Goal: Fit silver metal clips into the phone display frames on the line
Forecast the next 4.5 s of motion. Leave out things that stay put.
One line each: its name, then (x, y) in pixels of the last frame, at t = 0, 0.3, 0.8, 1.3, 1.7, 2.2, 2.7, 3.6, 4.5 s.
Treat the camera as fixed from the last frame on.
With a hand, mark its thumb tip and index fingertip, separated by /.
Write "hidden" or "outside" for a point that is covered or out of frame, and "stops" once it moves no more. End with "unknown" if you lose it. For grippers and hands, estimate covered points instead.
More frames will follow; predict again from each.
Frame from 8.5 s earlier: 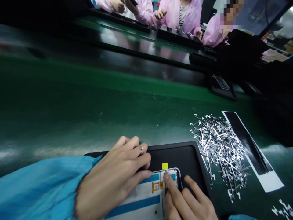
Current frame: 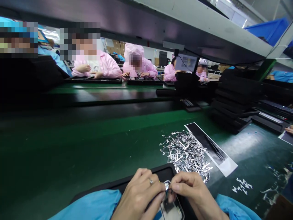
phone display frame: (165, 212) (165, 216) outside outside outside outside outside outside (151, 218)
thin silver metal clip: (167, 188) (169, 191) (171, 194) (150, 197) (155, 192) (155, 194) (155, 195) (155, 194) (156, 192)
right hand: (171, 187)/(170, 194) (174, 186)/(173, 194) (173, 189)/(173, 197) (256, 179)/(258, 183) outside outside outside (168, 215)/(161, 217) (162, 211)/(160, 219)

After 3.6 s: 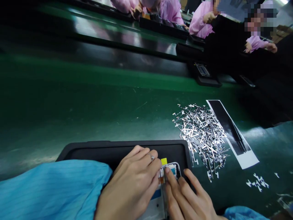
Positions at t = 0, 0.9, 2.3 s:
phone display frame: (153, 199) (157, 194) (151, 195)
left hand: (158, 166)/(163, 176) (156, 170)/(163, 168) (143, 167)/(153, 173)
right hand: (178, 199)/(166, 189) (171, 192)/(166, 192) (172, 189)/(164, 188)

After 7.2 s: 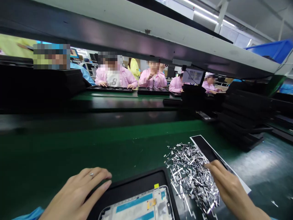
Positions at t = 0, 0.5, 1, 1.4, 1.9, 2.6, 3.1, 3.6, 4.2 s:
left hand: (106, 184)/(112, 180) (176, 179)/(177, 179) (176, 177)/(174, 180) (171, 175)/(169, 182) (167, 167)/(164, 155) (183, 156)/(183, 159) (183, 160)/(182, 166) (189, 154)/(185, 158) (187, 168)/(184, 176)
right hand: (216, 175)/(202, 170) (189, 171)/(185, 176) (184, 177)/(182, 181) (184, 189)/(184, 192) (189, 196)/(193, 193) (201, 169)/(198, 176) (193, 173)/(188, 175) (190, 166)/(188, 174) (191, 175)/(189, 177)

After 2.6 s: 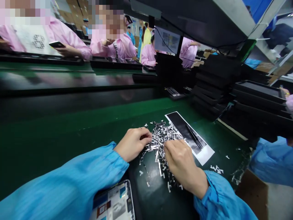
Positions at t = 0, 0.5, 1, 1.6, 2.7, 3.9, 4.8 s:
phone display frame: (112, 207) (112, 207) (112, 207) (112, 207) (112, 207) outside outside
thin silver metal clip: hidden hidden (152, 149) (145, 157) (140, 174) (112, 189) (110, 192)
left hand: (150, 138)/(151, 141) (149, 143)/(149, 149) (149, 138)/(148, 143) (142, 159)/(142, 165) (143, 174)/(141, 180) (101, 188)/(104, 202) (102, 194)/(101, 210)
right hand: (169, 148)/(165, 156) (162, 153)/(157, 156) (154, 151)/(152, 159) (151, 162)/(150, 165) (222, 156)/(220, 156) (122, 214)/(117, 212) (118, 202)/(112, 203)

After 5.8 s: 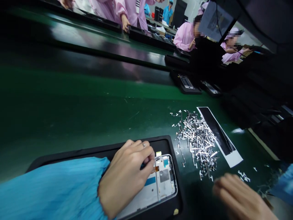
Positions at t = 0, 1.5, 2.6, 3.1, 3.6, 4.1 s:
phone display frame: (144, 189) (147, 183) (148, 181) (148, 179) stops
left hand: (154, 156)/(151, 168) (154, 153)/(153, 164) (154, 152)/(153, 164) (153, 152)/(155, 164) (152, 152)/(156, 165) (153, 153)/(157, 167)

